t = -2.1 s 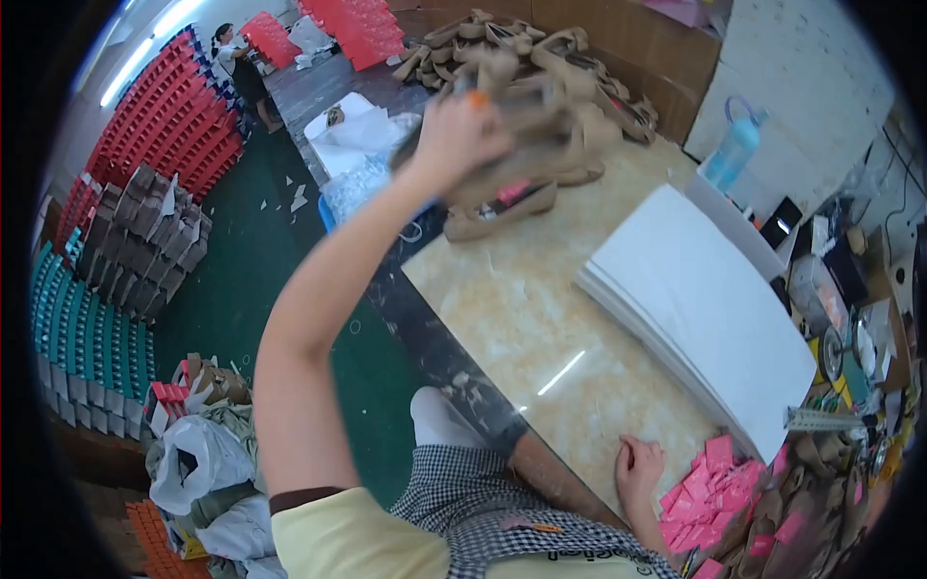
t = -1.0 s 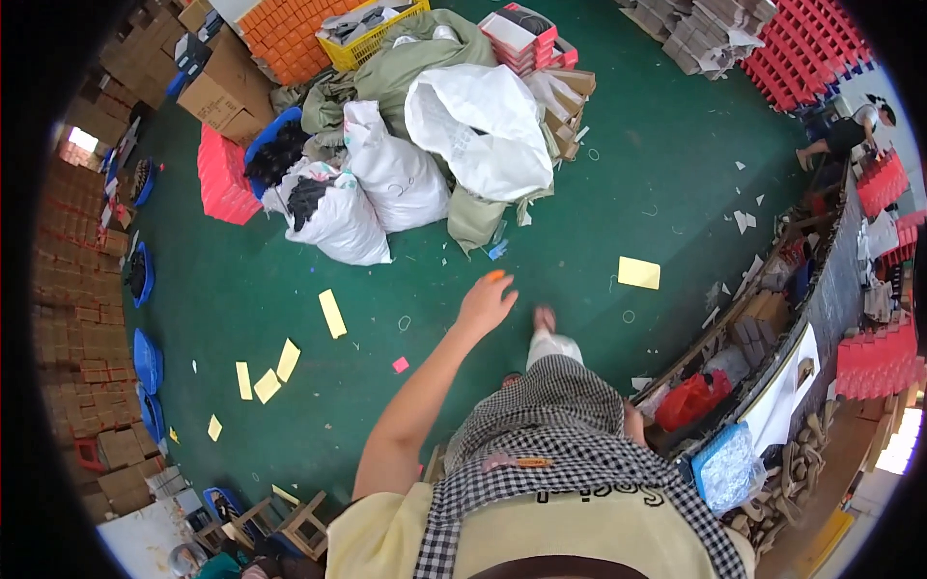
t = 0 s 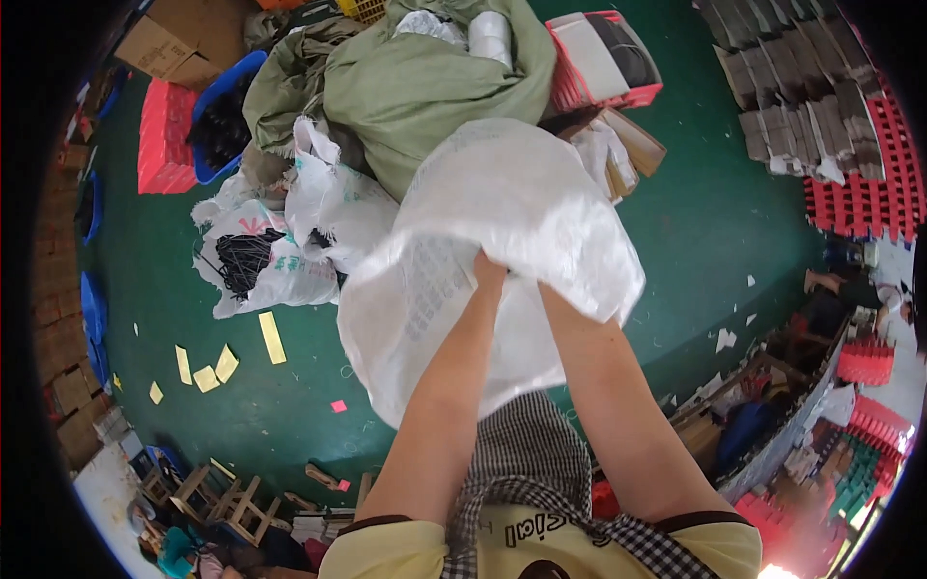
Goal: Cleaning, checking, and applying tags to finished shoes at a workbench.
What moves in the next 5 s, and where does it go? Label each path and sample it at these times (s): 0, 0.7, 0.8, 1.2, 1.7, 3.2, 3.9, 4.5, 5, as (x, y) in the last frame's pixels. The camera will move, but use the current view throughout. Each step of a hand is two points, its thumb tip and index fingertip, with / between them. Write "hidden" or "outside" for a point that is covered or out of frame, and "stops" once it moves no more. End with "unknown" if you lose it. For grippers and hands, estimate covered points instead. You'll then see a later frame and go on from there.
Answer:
white woven sack with blue print: (492, 261) (519, 289) (520, 289) (519, 292) (518, 293) (513, 239) (513, 239) (513, 239) hidden
bundle of black plastic sticks: hidden hidden hidden hidden hidden (618, 293) (632, 380) outside outside
left hand: (494, 244)/(492, 229) (433, 232)/(430, 225) (433, 232)/(431, 226) (451, 239)/(451, 235) (467, 247)/(471, 245) (582, 277)/(607, 274) (578, 505)/(603, 413) outside outside
right hand: (544, 187)/(560, 172) (455, 171)/(462, 159) (455, 173)/(462, 161) (473, 188)/(479, 180) (492, 211)/(498, 206) (587, 310)/(581, 272) (616, 482)/(570, 428) outside outside

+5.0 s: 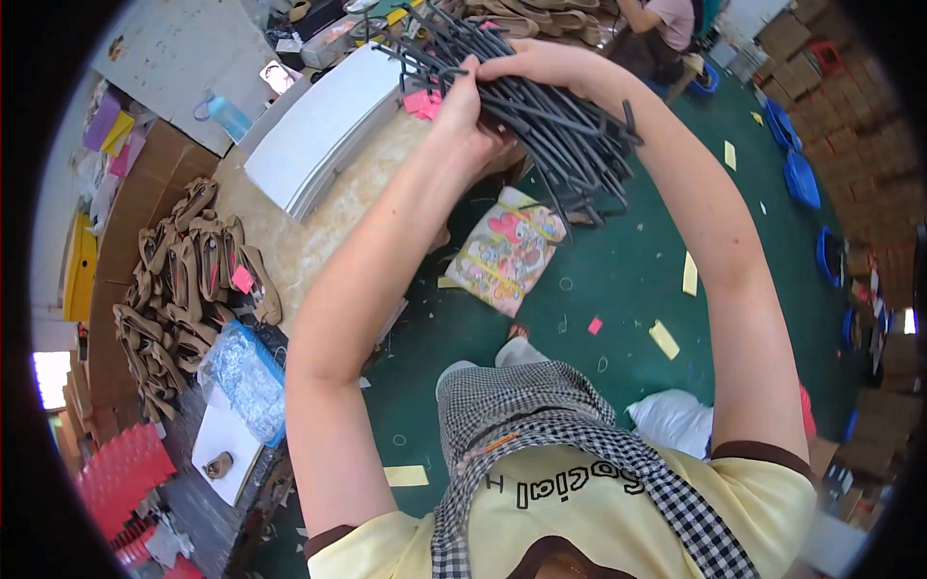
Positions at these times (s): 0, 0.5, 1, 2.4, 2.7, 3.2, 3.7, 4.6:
bundle of black plastic sticks: (521, 109) outside (469, 45) hidden hidden hidden (472, 66) (472, 66)
tan flat shoe with pink tag: (571, 216) (571, 216) (571, 216) (571, 216) (559, 223) (551, 168) (608, 232) (544, 58)
tan flat shoe with bow: hidden hidden hidden (568, 151) (568, 151) (568, 151) (607, 208) (582, 352)
left hand: (467, 52)/(511, 66) outside (455, 41)/(457, 56) (517, 232)/(492, 222) (514, 226)/(484, 224) (535, 205)/(505, 200) (518, 240)/(496, 235) (574, 385)/(567, 377)
right hand: (472, 73)/(473, 82) outside (464, 47)/(459, 39) (585, 227)/(579, 223) (574, 223)/(572, 219) (562, 167)/(561, 167) (616, 222)/(610, 225) (527, 81)/(527, 68)

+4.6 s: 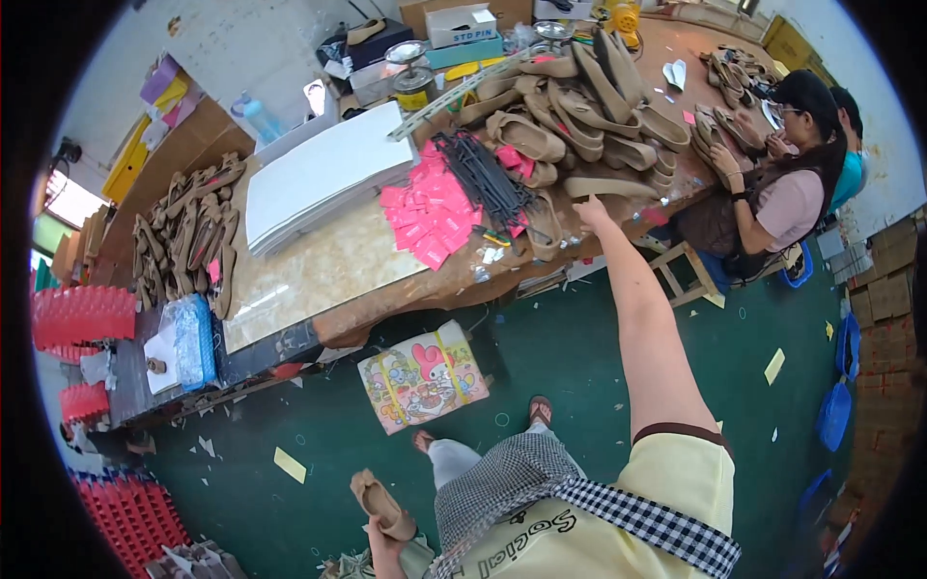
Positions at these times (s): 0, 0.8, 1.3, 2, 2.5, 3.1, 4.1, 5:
tan flat shoe with pink tag: (608, 188) (644, 180) (644, 180) (644, 180) (644, 180) hidden hidden hidden
tan flat shoe with bow: (382, 504) (290, 274) (290, 274) (290, 274) (298, 283) (326, 271) (314, 252) (314, 252)
tan flat shoe with bow: hidden hidden hidden hidden hidden (338, 235) (333, 215) (333, 215)
white stuffing paper sheet: hidden hidden hidden hidden hidden hidden (330, 164) (385, 223)
left hand: (377, 513)/(386, 502) (320, 385)/(322, 381) (324, 468)/(335, 469) (297, 335)/(301, 351) (292, 310)/(292, 306) (326, 297)/(321, 289) (325, 165)/(323, 152) (398, 255)/(400, 248)
right hand: (575, 207)/(590, 188) (394, 450)/(414, 451) (369, 403)/(373, 406) (464, 209)/(461, 209) (515, 87)/(525, 78) (373, 288)/(370, 271) (420, 246)/(422, 232) (401, 235)/(397, 228)

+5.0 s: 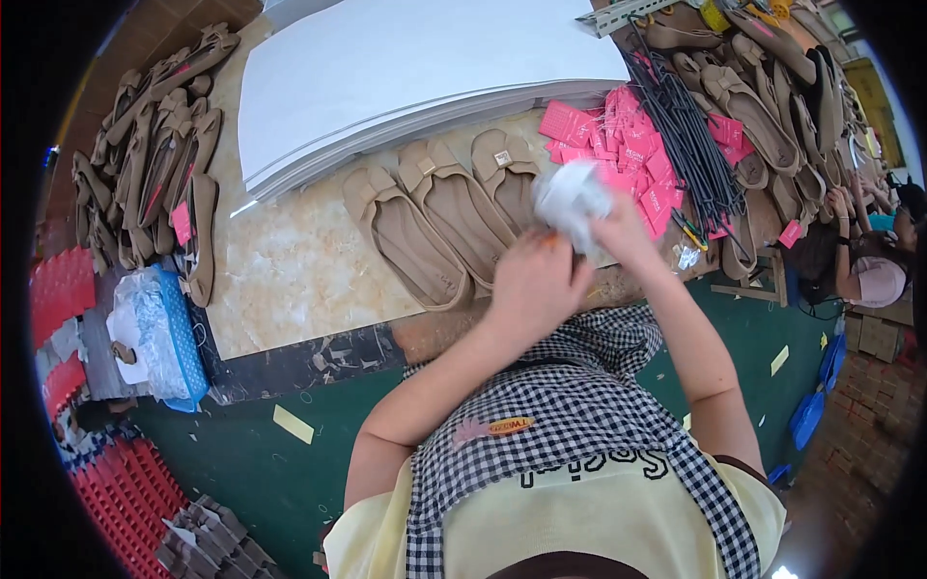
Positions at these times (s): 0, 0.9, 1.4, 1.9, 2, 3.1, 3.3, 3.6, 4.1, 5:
tan flat shoe with bow: (406, 239) (406, 239) (406, 239) (406, 239) (406, 239) (406, 239) (406, 239) (406, 239) (384, 235) (380, 249)
white stuffing paper sheet: (571, 203) (496, 170) stops
white stuffing paper sheet: hidden (432, 72) (423, 68) (441, 234) (440, 226) (424, 188) stops
white stuffing paper sheet: hidden hidden hidden (405, 52) (405, 52) (387, 54) (397, 54) (472, 241) (381, 275) (362, 218)
left hand: (574, 258)/(563, 238) (427, 72)/(417, 37) (408, 55)/(393, 41) (417, 217)/(411, 198) (393, 201)/(392, 182) (411, 59)/(404, 26) (463, 96)/(456, 77) (489, 267)/(484, 246) (464, 296)/(456, 300) (365, 276)/(347, 258)
right hand: (572, 218)/(559, 200) (587, 294)/(577, 289) (615, 338)/(607, 328) (490, 226)/(472, 184) (473, 243)/(458, 166) (495, 212)/(484, 176) (537, 219)/(538, 175) (496, 225)/(478, 215) (417, 246)/(403, 241) (660, 144)/(671, 145)

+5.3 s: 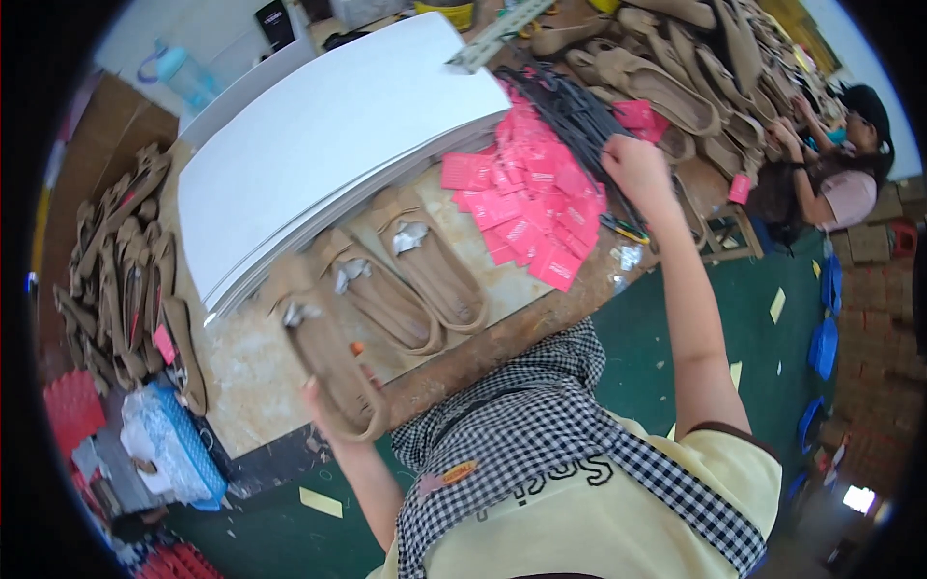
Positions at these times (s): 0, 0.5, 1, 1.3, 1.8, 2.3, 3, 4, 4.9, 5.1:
tan flat shoe with bow: (327, 347) (339, 279) (337, 285) (298, 361) (295, 369) stops
tan flat shoe with bow: (380, 294) (380, 294) (380, 294) (380, 294) (360, 325) (346, 299) (326, 303) (333, 356) stops
tan flat shoe with bow: (430, 261) (430, 261) (430, 261) (430, 261) (430, 261) (430, 261) (430, 261) (405, 286) (339, 293) (345, 308)
white stuffing paper sheet: (408, 236) (408, 236) (408, 236) (408, 236) (408, 236) (408, 236) (408, 236) (386, 258) (327, 274) (323, 282)
white stuffing paper sheet: (352, 272) (352, 272) (352, 272) (352, 272) (338, 290) (317, 270) (302, 281) hidden hidden hidden
white stuffing paper sheet: (300, 313) (309, 248) (319, 265) hidden hidden hidden hidden hidden hidden hidden
black plastic shoe stick: (601, 145) (369, 272) (349, 292) (292, 354) (292, 381) stops
black plastic shoe stick: hidden hidden hidden hidden (598, 176) (476, 232) (353, 295) (333, 360) stops
black plastic shoe stick: hidden hidden hidden hidden hidden hidden hidden (600, 136) (362, 296) (357, 294)
left hand: (301, 381)/(336, 340) (304, 322)/(338, 280) (318, 349)/(345, 309) (293, 359)/(267, 356) (341, 342)/(358, 312) (338, 339)/(340, 305) (316, 363)/(322, 312) (387, 300)/(381, 275) (317, 338)/(346, 300) (338, 353)/(360, 305)
right hand: (609, 154)/(613, 155) (409, 311)/(393, 286) (374, 319)/(362, 288) (584, 162)/(584, 142) (592, 161)/(571, 147) (466, 270)/(454, 243) (379, 330)/(358, 298) (602, 153)/(601, 137) (405, 329)/(381, 303) (374, 315)/(367, 291)

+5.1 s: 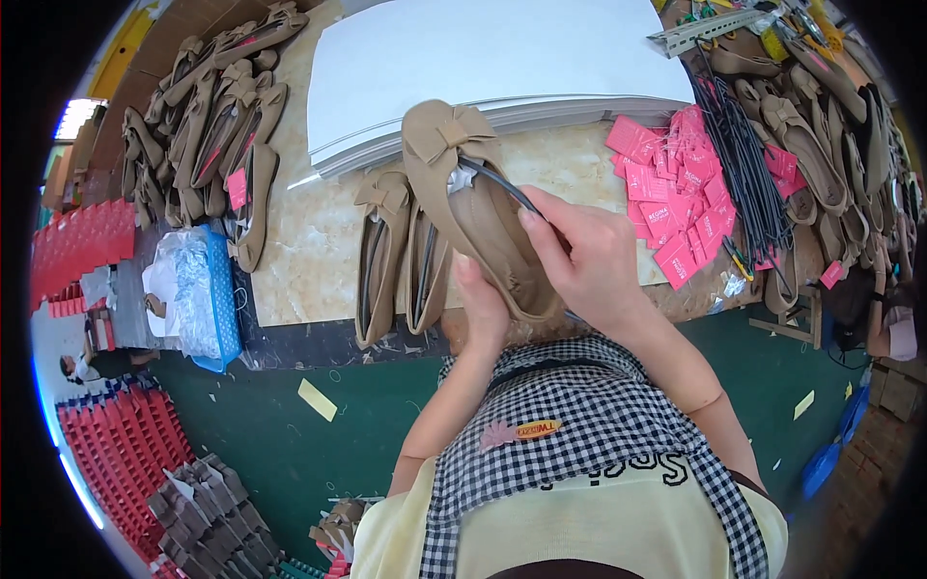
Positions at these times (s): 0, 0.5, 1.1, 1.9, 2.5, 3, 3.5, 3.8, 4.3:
tan flat shoe with pink tag: (836, 240) (836, 240) (836, 240) (836, 240) (836, 240) (836, 240) (837, 234) (846, 178) (732, 100)
tan flat shoe with bow: (380, 258) (373, 248) (120, 141) hidden hidden hidden hidden hidden hidden
tan flat shoe with bow: (426, 268) (431, 220) (125, 136) hidden hidden hidden hidden hidden hidden
tan flat shoe with bow: (475, 210) (484, 269) (122, 139) hidden hidden hidden hidden hidden hidden
black plastic shoe stick: (426, 271) (425, 234) hidden hidden hidden hidden hidden hidden hidden
black plastic shoe stick: (514, 195) (476, 280) hidden hidden hidden hidden hidden hidden hidden
tan flat shoe with pink tag: (805, 155) (805, 155) (809, 157) (813, 161) (627, 142) (413, 255) (437, 212) (447, 229) (443, 248)
tan flat shoe with pink tag: hidden hidden hidden (790, 178) (790, 153) (512, 223) stops
tan flat shoe: (781, 281) (781, 281) (781, 281) (781, 281) (781, 281) (781, 281) (824, 190) (855, 215) (750, 220)
left hand: (449, 251)/(484, 215) (446, 275)/(426, 246) (101, 142)/(88, 147) (633, 233)/(649, 206) (656, 163)/(636, 135) (405, 251)/(396, 237) (492, 262)/(464, 225) (529, 285)/(518, 264) (547, 287)/(536, 263)
right hand: (525, 224)/(523, 197) (618, 206)/(606, 183) (533, 244)/(519, 233) (836, 186)/(841, 172) (807, 167)/(809, 157) (767, 219)/(775, 196) (836, 228)/(842, 207) (867, 203)/(873, 182) (763, 182)/(755, 158)

